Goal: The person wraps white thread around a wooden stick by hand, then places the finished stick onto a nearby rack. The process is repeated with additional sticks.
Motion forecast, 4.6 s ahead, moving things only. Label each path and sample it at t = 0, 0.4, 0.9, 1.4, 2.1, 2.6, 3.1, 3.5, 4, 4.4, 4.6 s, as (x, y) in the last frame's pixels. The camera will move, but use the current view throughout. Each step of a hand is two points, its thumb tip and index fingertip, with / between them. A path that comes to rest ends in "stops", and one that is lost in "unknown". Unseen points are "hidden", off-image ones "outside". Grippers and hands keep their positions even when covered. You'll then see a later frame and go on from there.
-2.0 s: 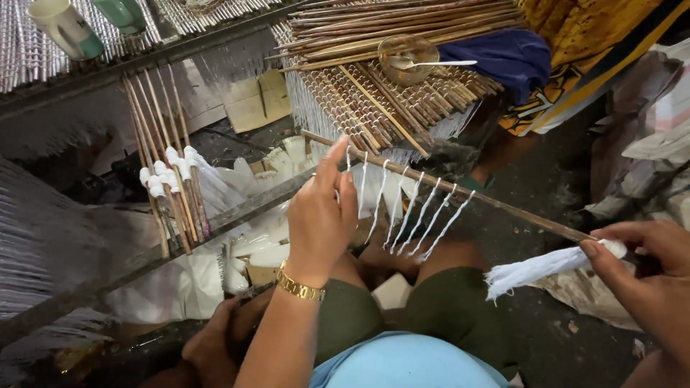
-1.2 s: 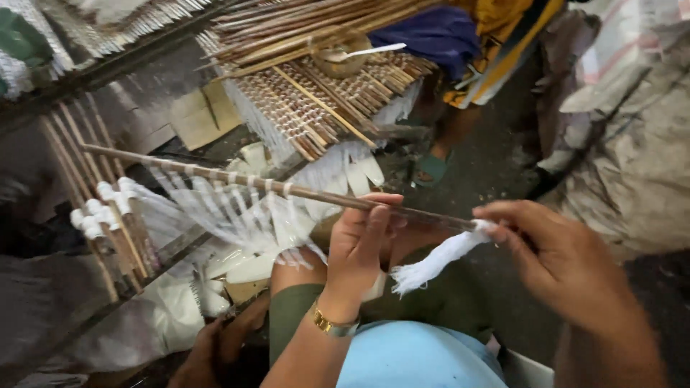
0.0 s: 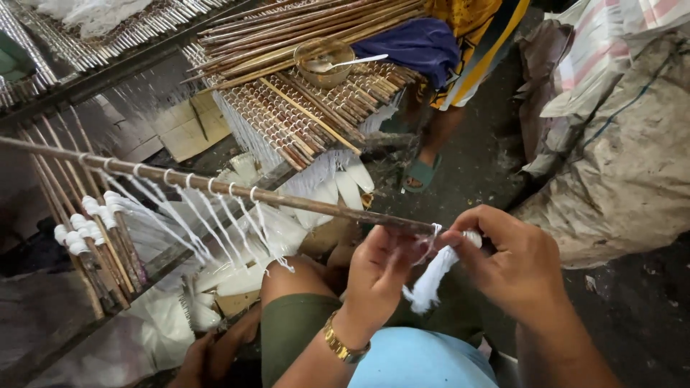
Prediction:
wooden stick with hanging white threads: (232, 190) (255, 185) (249, 184) (247, 177) (235, 210) (241, 193) (239, 199) (235, 175) (308, 170) (346, 115) (337, 131)
bundle of white threads: (436, 272) (432, 258) (433, 256) (435, 264) (427, 274) (436, 263) (443, 260) (439, 255) (455, 233) (487, 227) (494, 217)
left hand: (411, 245)/(421, 236) (396, 233)/(402, 233) (411, 239)/(422, 236) (400, 232)/(411, 237) (407, 249)/(412, 241) (389, 233)/(394, 219) (395, 230)/(396, 225) (355, 215)/(368, 232) (302, 192)/(313, 207) (303, 227)/(316, 245) (347, 240)/(350, 242)
right hand: (445, 234)/(458, 237) (444, 234)/(464, 234) (439, 238)/(452, 230) (465, 224)/(451, 222) (453, 245)/(437, 231) (465, 243)/(452, 221) (478, 238)/(456, 221) (451, 231)/(444, 221) (483, 208)/(482, 200) (535, 159)/(533, 151) (524, 168)/(521, 156)

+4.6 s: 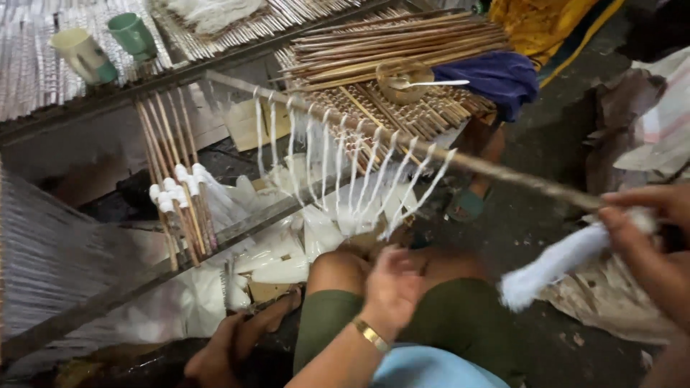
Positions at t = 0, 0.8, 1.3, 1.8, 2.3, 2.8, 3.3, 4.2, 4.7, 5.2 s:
wooden stick with hanging white threads: (415, 145) (355, 160) (356, 152) (347, 156) (338, 176) (330, 175) (329, 169) (327, 174) (323, 168) (344, 160)
bundle of white threads: (566, 257) (533, 285) (524, 284) (531, 288) (519, 287) (506, 292) (516, 288) (514, 290) (515, 291) (499, 269)
left hand: (398, 251)/(400, 254) (489, 241)/(493, 244) (524, 253)/(535, 255) (530, 274)/(531, 267) (511, 258)/(516, 254) (481, 253)/(491, 249) (471, 249)/(479, 233) (457, 239)/(448, 242) (434, 229)/(450, 235) (400, 202)/(411, 217)
right hand: (610, 212)/(608, 200) (575, 260)/(568, 250) (569, 262)/(552, 246) (562, 264)/(552, 246) (541, 268)/(544, 247) (544, 270)/(542, 254) (573, 267)/(545, 247) (549, 265)/(540, 249) (541, 264)/(533, 250) (536, 253)/(532, 240)

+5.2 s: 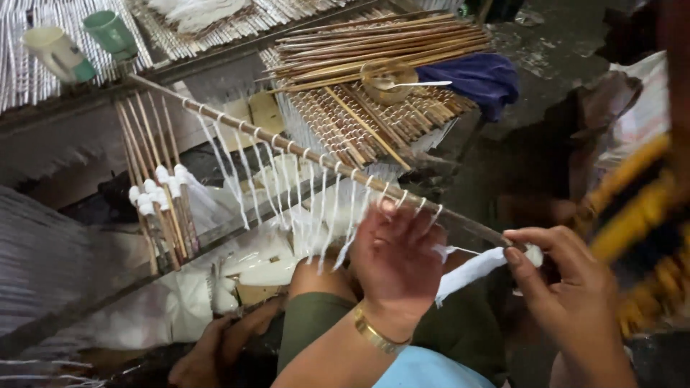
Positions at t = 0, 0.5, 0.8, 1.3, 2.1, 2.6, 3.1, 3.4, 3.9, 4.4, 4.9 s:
wooden stick with hanging white threads: (323, 161) (358, 189) (342, 117) (316, 164) (312, 149) (304, 159) (301, 174) (308, 199) (376, 248) (343, 239) (299, 227)
bundle of white threads: (477, 267) (490, 270) (512, 251) (477, 267) (499, 265) (495, 268) (485, 277) (468, 273) outside outside (450, 331)
left hand: (378, 203)/(389, 217) (354, 256)/(360, 275) (406, 313)/(401, 314) (455, 241)/(458, 242) (483, 264)/(483, 257) (484, 260)/(489, 252) (480, 252)/(489, 239) (447, 244)/(459, 246) (374, 259)/(367, 282) unknown
right hand: (511, 251)/(507, 239) (519, 228)/(519, 224) (575, 222)/(564, 206) (531, 249)/(520, 233) (519, 256)/(511, 236) (503, 255)/(505, 244) (500, 265)/(496, 256) (529, 271)/(519, 262) outside (623, 299)/(619, 275) (447, 314)/(438, 293)

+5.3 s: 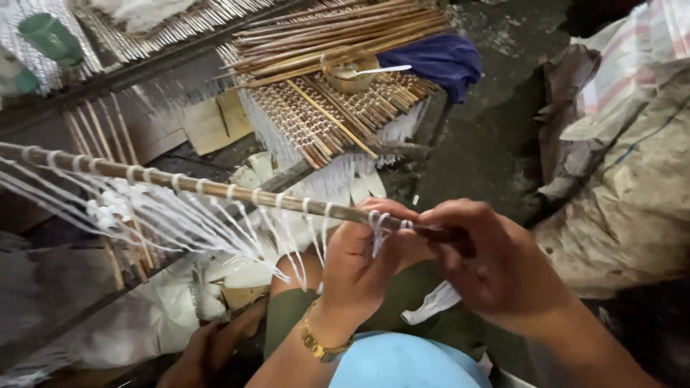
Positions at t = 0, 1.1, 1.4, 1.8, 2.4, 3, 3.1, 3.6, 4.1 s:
wooden stick with hanging white threads: (221, 191) (168, 130) (180, 13) outside (202, 116) (220, 117) (215, 116) (229, 113) (230, 110)
left hand: (402, 230)/(415, 220) (331, 237)/(342, 259) (324, 266)/(333, 278) (331, 265)/(338, 271) stops
right hand: (445, 245)/(434, 219) (435, 198)/(404, 174) (400, 70)/(401, 33) (312, 0)/(332, 6) (280, 176)/(267, 167) (294, 182)/(276, 168) (290, 180)/(274, 167) (292, 179)/(280, 164) (293, 174)/(278, 160)

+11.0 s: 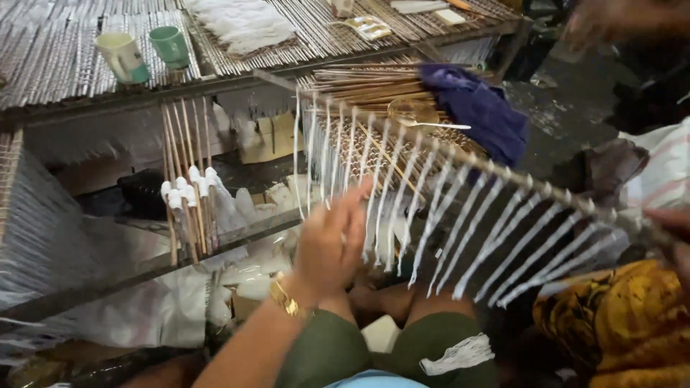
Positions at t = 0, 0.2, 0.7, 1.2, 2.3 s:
wooden stick with hanging white threads: (453, 153) (428, 104) (313, 53) (293, 132) (324, 125)
left hand: (354, 217)/(369, 188) (369, 291)/(381, 279) (359, 318)/(366, 317) stops
right hand: (670, 240)/(649, 216) (610, 184)/(586, 148) (384, 96)/(376, 67) (335, 195)/(327, 181) (351, 176)/(342, 156)

